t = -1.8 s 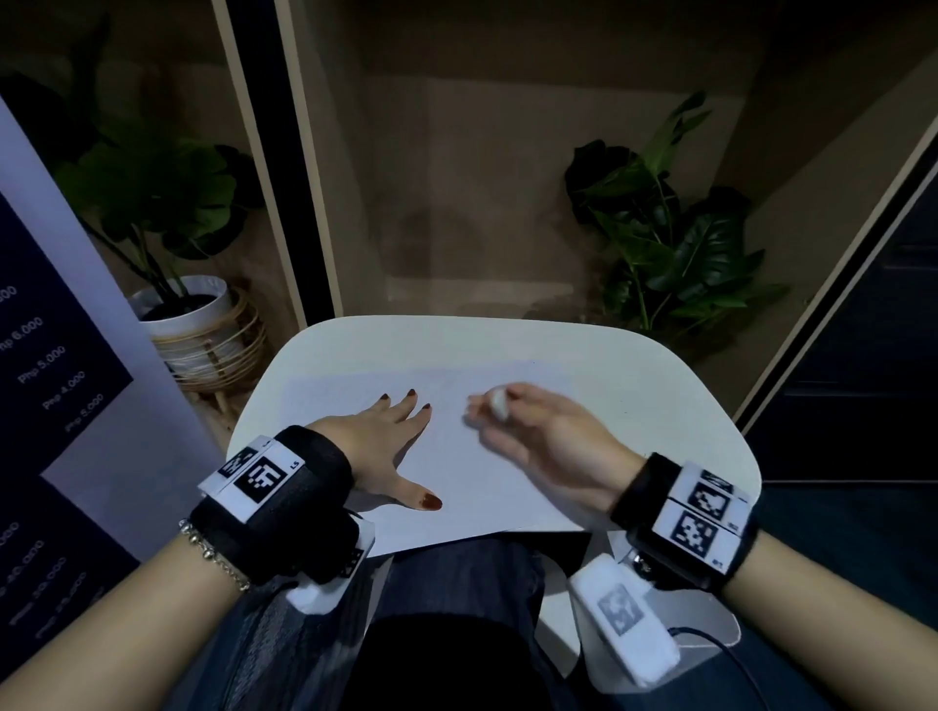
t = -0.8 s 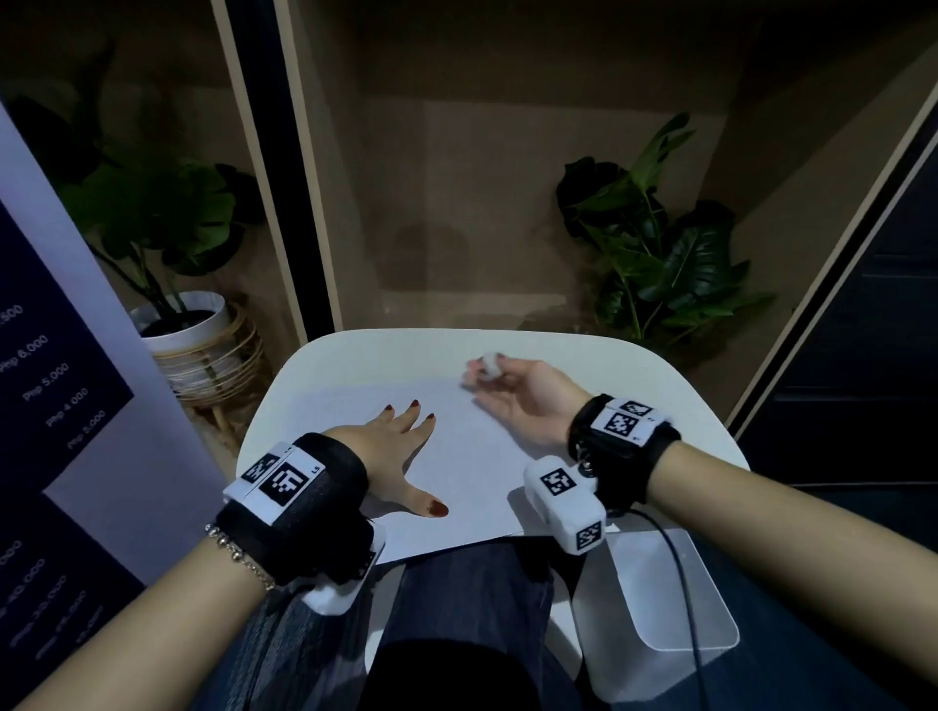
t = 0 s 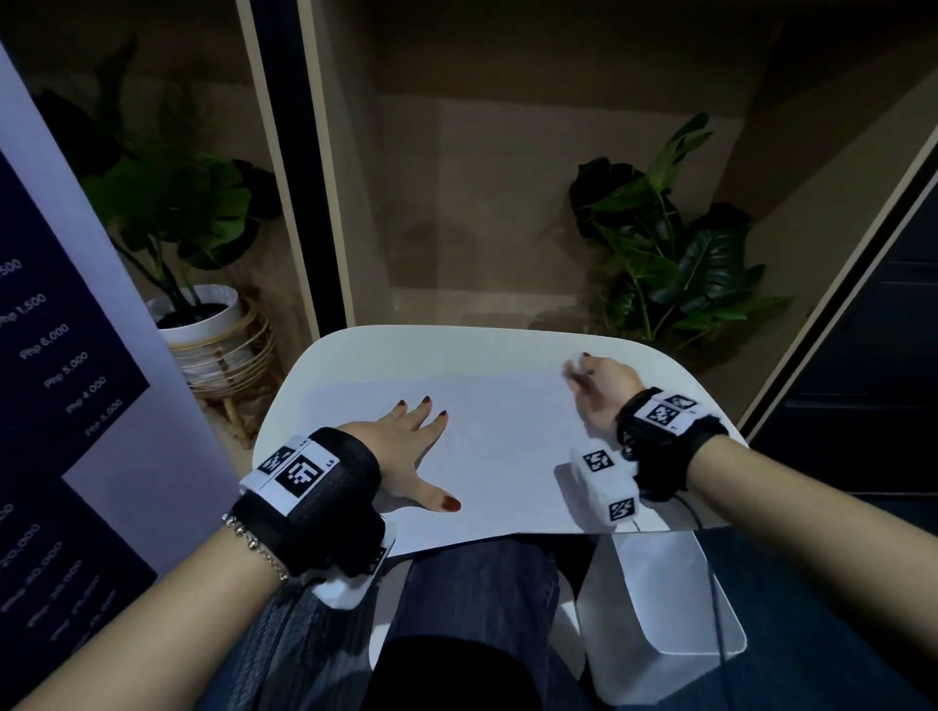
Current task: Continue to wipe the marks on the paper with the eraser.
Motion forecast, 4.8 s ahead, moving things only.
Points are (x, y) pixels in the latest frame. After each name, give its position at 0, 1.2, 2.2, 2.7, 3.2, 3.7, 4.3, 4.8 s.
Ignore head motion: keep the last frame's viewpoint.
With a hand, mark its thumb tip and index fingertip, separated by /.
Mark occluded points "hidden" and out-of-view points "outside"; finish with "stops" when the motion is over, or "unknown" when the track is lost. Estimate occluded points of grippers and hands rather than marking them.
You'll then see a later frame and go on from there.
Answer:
small white eraser: (577, 364) (510, 435) (498, 463) (496, 464) (494, 450) (494, 462) (496, 437) (477, 460)
left hand: (451, 508)/(445, 412) (497, 519)/(482, 427) (503, 507)/(484, 425) (502, 508)/(483, 425) (501, 509)/(482, 426) (499, 512)/(478, 425) (500, 509)/(476, 423) (502, 514)/(469, 422)
right hand: (570, 369)/(570, 361) (512, 423)/(522, 435) (499, 453)/(513, 462) (499, 454)/(511, 462) (497, 444)/(508, 452) (494, 447)/(506, 454) (500, 419)/(508, 427) (479, 446)/(492, 450)

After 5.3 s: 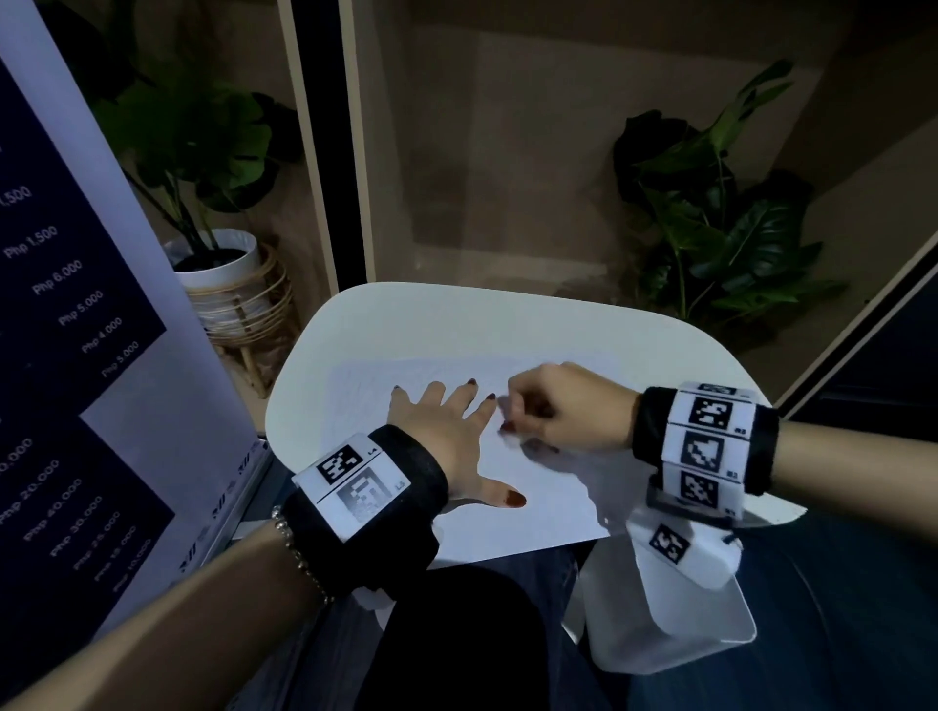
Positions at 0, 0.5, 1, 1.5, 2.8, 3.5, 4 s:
small white eraser: (509, 431) (595, 353) (559, 410) (548, 411) (602, 372) (535, 387) (522, 409)
left hand: (522, 495)/(492, 393) (518, 501)/(496, 394) (532, 466)/(508, 396) (527, 465)/(508, 390) (527, 468)/(508, 392) (526, 471)/(554, 429) (526, 471)/(555, 434)
right hand: (515, 417)/(529, 424) (590, 346)/(596, 354) (561, 408)/(564, 412) (552, 406)/(546, 413) (605, 367)/(607, 372) (537, 379)/(532, 380) (523, 405)/(520, 407)

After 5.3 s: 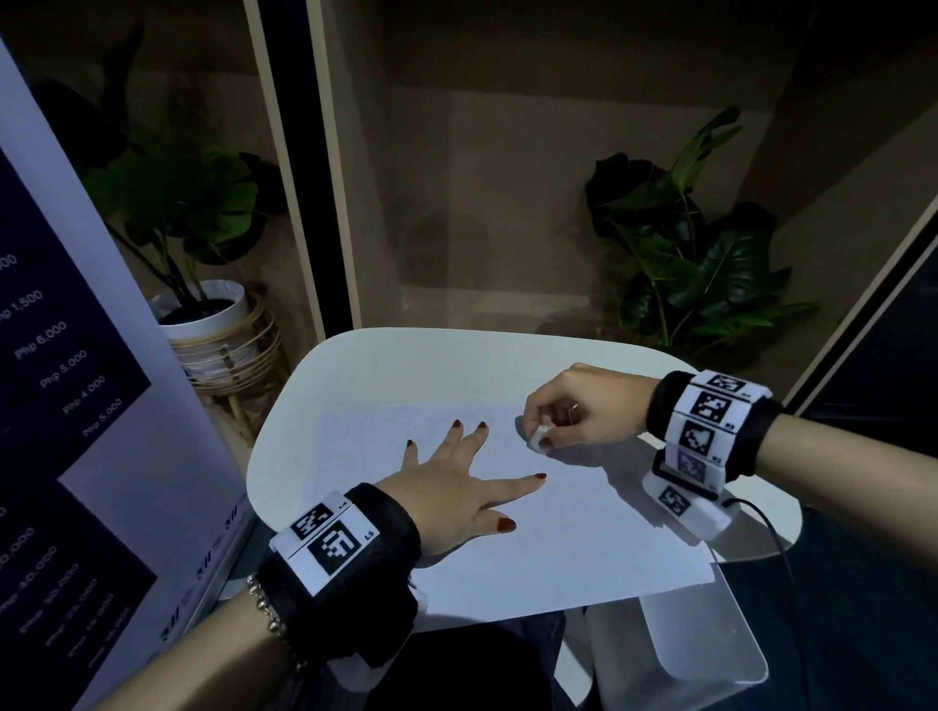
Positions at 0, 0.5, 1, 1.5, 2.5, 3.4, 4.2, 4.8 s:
small white eraser: (539, 437) (530, 427) (545, 452) (495, 461) (493, 464) (506, 448) (517, 434) (545, 397)
left hand: (508, 515)/(542, 475) (510, 516)/(541, 475) (501, 519)/(529, 453) (501, 522)/(474, 424) stops
right hand: (537, 438)/(531, 441) (530, 427)/(525, 432) (544, 454)/(542, 456) (492, 462)/(503, 457) (494, 463)/(507, 461) (506, 447)/(520, 442) (518, 431)/(534, 430) (546, 400)/(559, 398)

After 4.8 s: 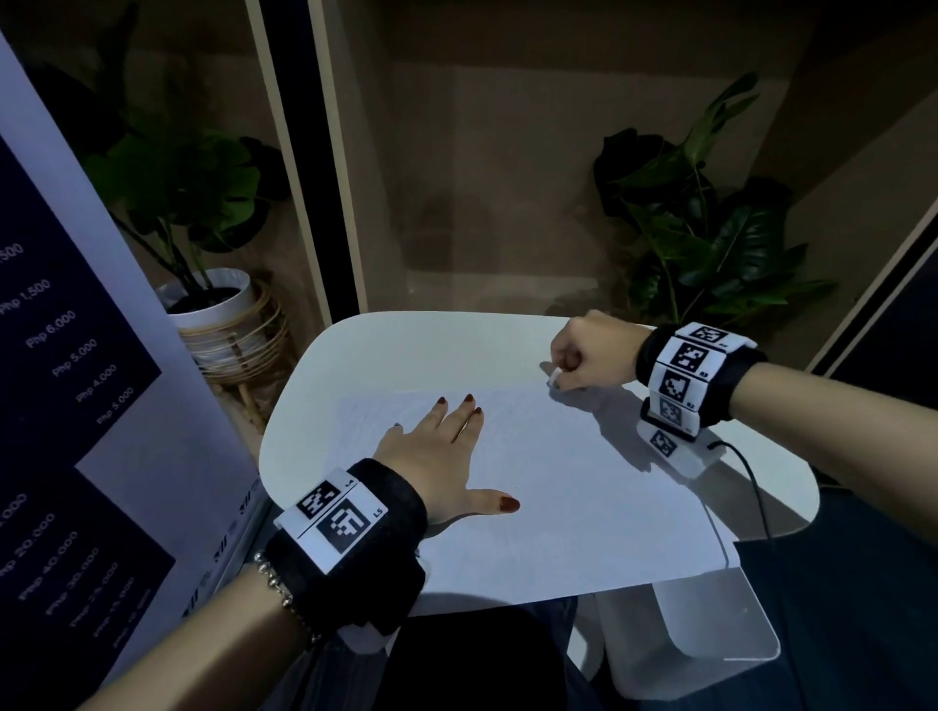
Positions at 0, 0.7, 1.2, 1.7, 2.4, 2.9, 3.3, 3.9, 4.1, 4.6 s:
small white eraser: (555, 378) (501, 430) (512, 416) (525, 390) (513, 410) (487, 429) (482, 434) (528, 378) (508, 382) (493, 408)
right hand: (557, 381)/(571, 379) (501, 430)/(517, 424) (512, 414)/(528, 416) (525, 384)/(540, 385) (512, 409)/(527, 408) (487, 430)/(500, 427) (481, 434)/(495, 431) (530, 384)/(549, 382) (511, 382)/(525, 380) (494, 407)/(509, 400)

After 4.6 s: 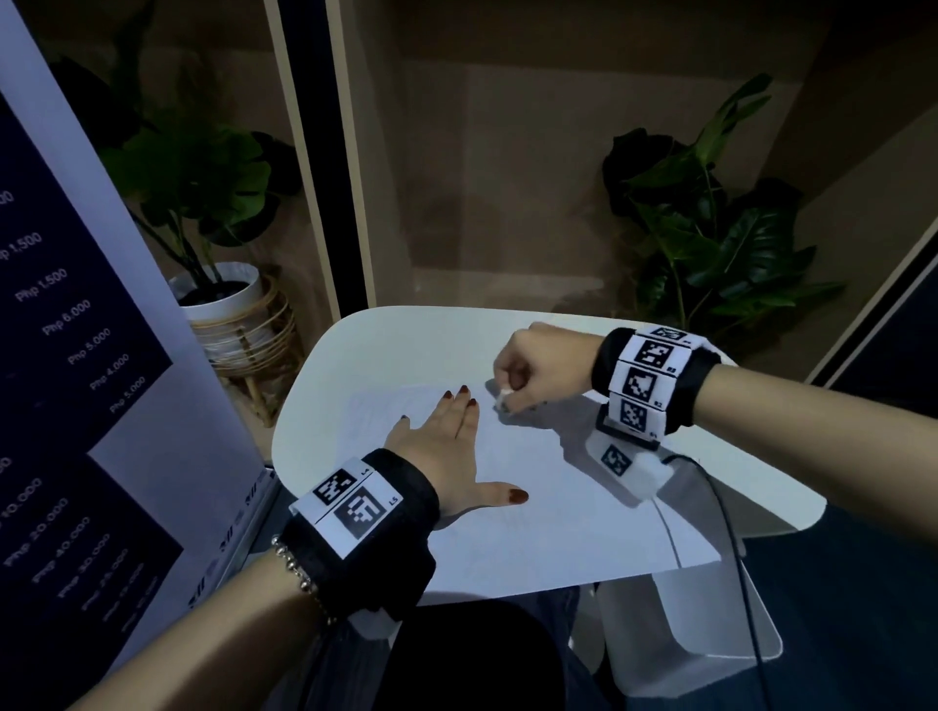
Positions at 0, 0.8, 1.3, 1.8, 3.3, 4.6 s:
small white eraser: (503, 402) (502, 388) (494, 404) (519, 386) (490, 392) (642, 331)
right hand: (504, 401)/(519, 394) (503, 388)/(521, 386) (496, 403)/(511, 403) (517, 392)/(535, 389) (488, 393)/(506, 390) (634, 331)/(650, 342)

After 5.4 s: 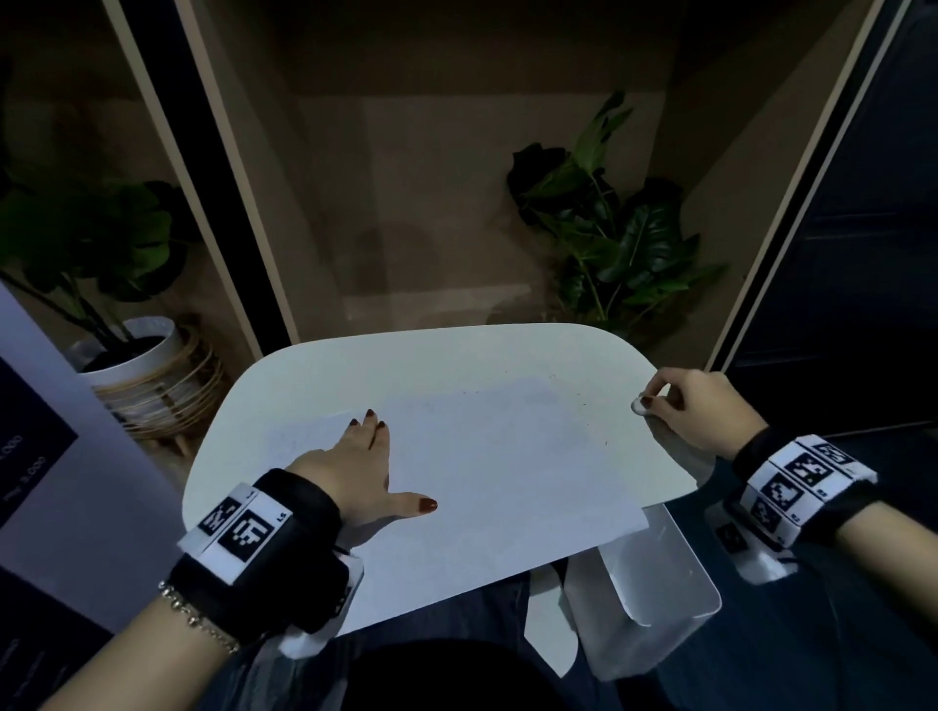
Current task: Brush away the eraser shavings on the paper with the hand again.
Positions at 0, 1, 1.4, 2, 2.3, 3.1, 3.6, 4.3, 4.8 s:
left hand: (434, 500)/(383, 419) (423, 519)/(383, 419) stops
right hand: (641, 398)/(648, 405) (471, 504)/(474, 437) (501, 537)/(494, 458) (560, 496)/(574, 423) (550, 547)/(564, 462) (457, 529)/(431, 481) (469, 497)/(470, 445) (491, 450)/(499, 404) (484, 440)/(513, 393)

